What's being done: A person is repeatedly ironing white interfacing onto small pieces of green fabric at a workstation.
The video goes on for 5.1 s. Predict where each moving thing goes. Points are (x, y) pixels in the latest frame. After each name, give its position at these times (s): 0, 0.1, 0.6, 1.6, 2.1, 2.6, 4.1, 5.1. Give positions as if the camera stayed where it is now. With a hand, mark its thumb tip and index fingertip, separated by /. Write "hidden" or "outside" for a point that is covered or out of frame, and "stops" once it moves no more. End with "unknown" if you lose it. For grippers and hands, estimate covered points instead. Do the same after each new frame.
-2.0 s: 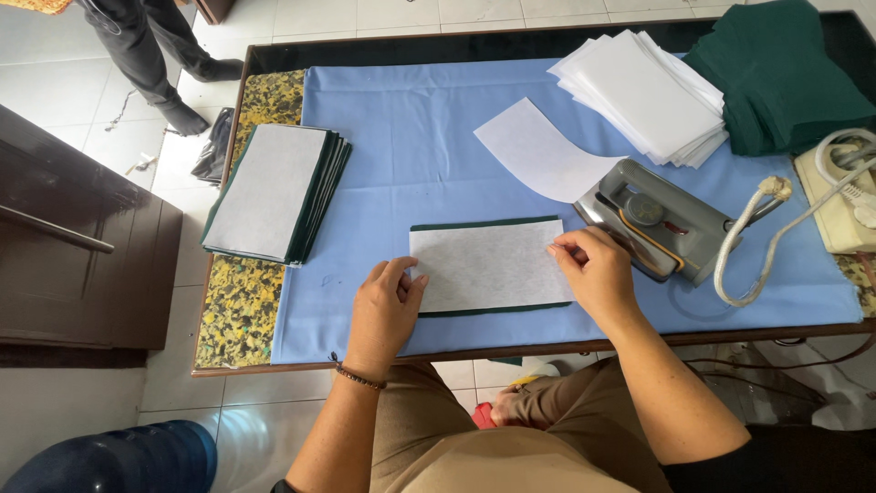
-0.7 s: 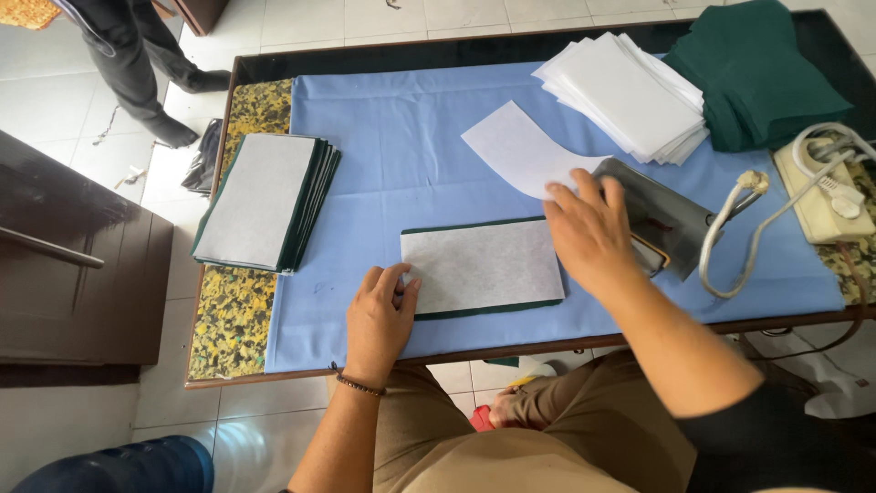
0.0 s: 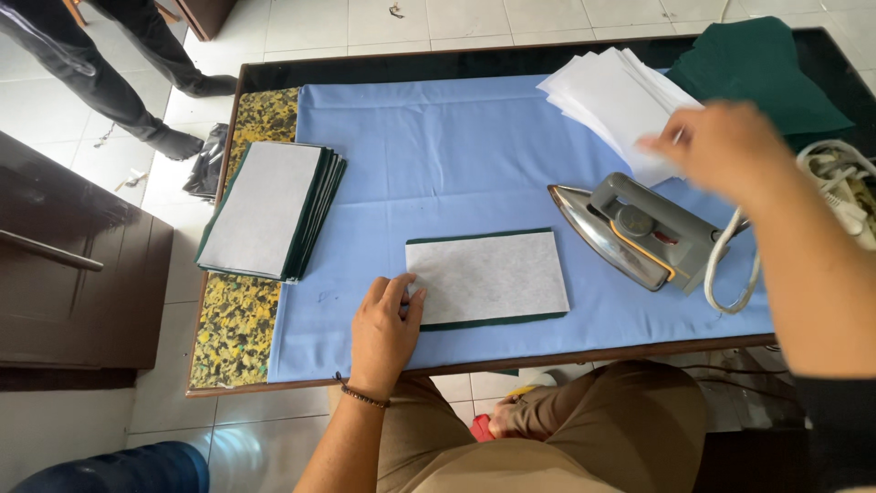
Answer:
gray electric iron: (638, 233) (636, 237) (546, 256) (519, 258) (563, 241) (497, 263) (471, 283) (456, 299)
left hand: (421, 301)/(415, 286) (421, 302)/(417, 287) (422, 300)/(411, 288) (418, 302)/(419, 286) (418, 303)/(419, 286) (408, 298)/(403, 273) (200, 249)/(196, 257) (498, 420)/(495, 433)
right hand: (641, 147)/(668, 151) (603, 202)/(645, 204) (503, 231)/(538, 217) (475, 253)/(512, 244) (519, 222)/(561, 222) (457, 251)/(493, 247) (414, 313)/(443, 293) (415, 306)/(458, 298)

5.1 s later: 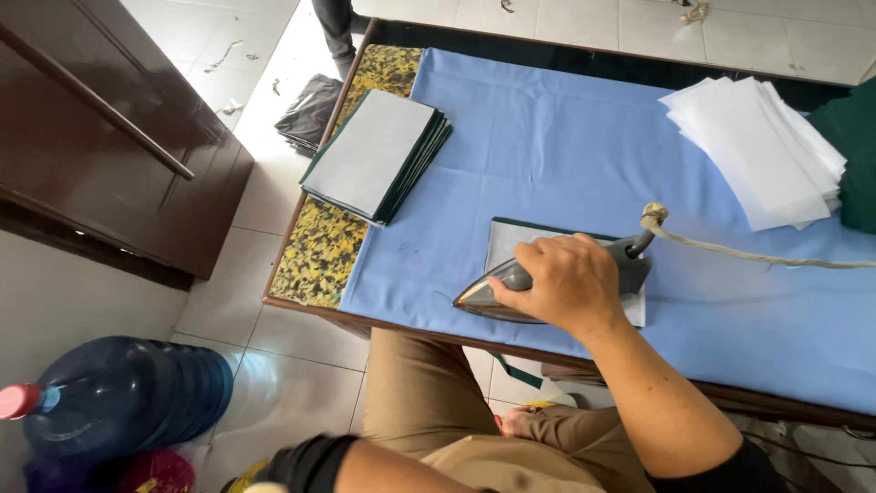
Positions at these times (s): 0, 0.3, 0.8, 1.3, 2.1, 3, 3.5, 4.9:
gray electric iron: (550, 281) (556, 280) (557, 279) (548, 285) (552, 264) (594, 250) (633, 247) (666, 285)
left hand: (522, 422)/(515, 434) (568, 435)/(560, 447) (730, 421)/(722, 437) (536, 422)/(552, 416) (480, 330)/(487, 305) (489, 310)/(489, 291) (499, 284)/(499, 249) (491, 286)/(489, 269)
right hand: (494, 281)/(541, 284) (501, 287)/(539, 281) (501, 286)/(538, 280) (493, 285)/(538, 285) (495, 246)/(540, 248) (543, 221)/(589, 226) (577, 215)/(625, 224) (613, 248)/(664, 262)

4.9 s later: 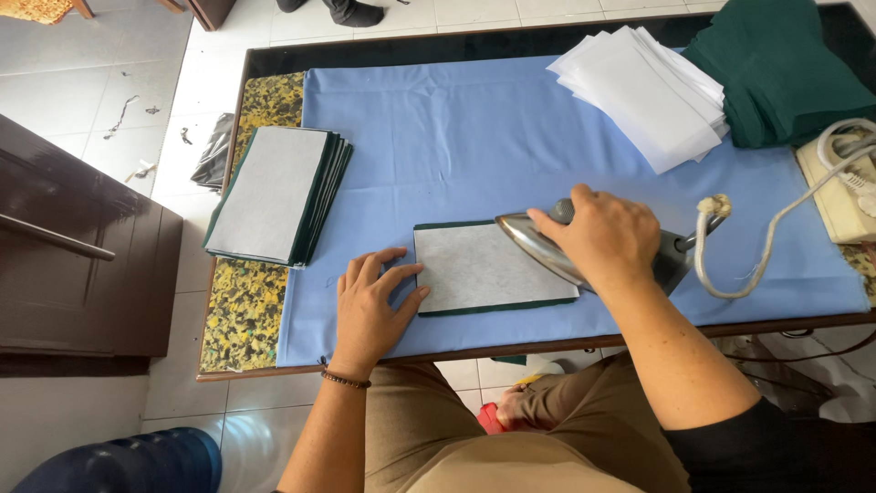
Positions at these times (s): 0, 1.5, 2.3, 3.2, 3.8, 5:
gray electric iron: (589, 249) (474, 228) (487, 269) (565, 239) (587, 277) (700, 248)
left hand: (426, 295)/(420, 278) (223, 270)/(213, 277) (223, 271)/(211, 278) (439, 301)/(428, 271) (436, 301)/(427, 272) (426, 275)/(412, 266)
right hand: (531, 226)/(583, 226) (420, 226)/(454, 220) (431, 284)/(461, 269) (502, 221)/(550, 214) (537, 302)/(576, 288) (640, 207)/(698, 226)

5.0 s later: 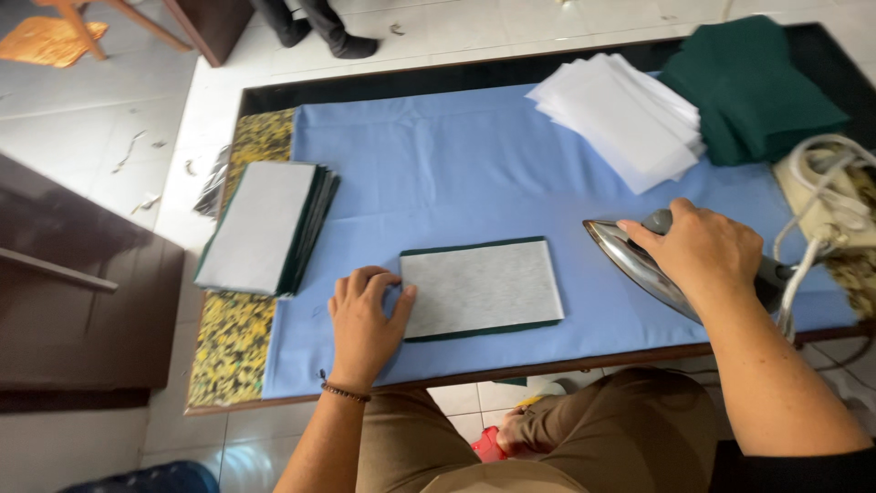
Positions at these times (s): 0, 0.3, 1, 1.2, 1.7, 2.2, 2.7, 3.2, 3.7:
gray electric iron: (682, 266) (705, 264) stops
dark green fabric piece: hidden hidden (755, 79) (761, 74) (765, 88) (777, 52) (605, 340) (494, 209) (482, 284)
right hand: (621, 227)/(680, 244) (753, 174)/(756, 170) (788, 133)/(778, 142) (763, 148)/(776, 137) (818, 116)/(823, 110) (779, 83)/(779, 92) (621, 285)/(603, 288) (591, 212)/(590, 202) (575, 318)/(566, 313)

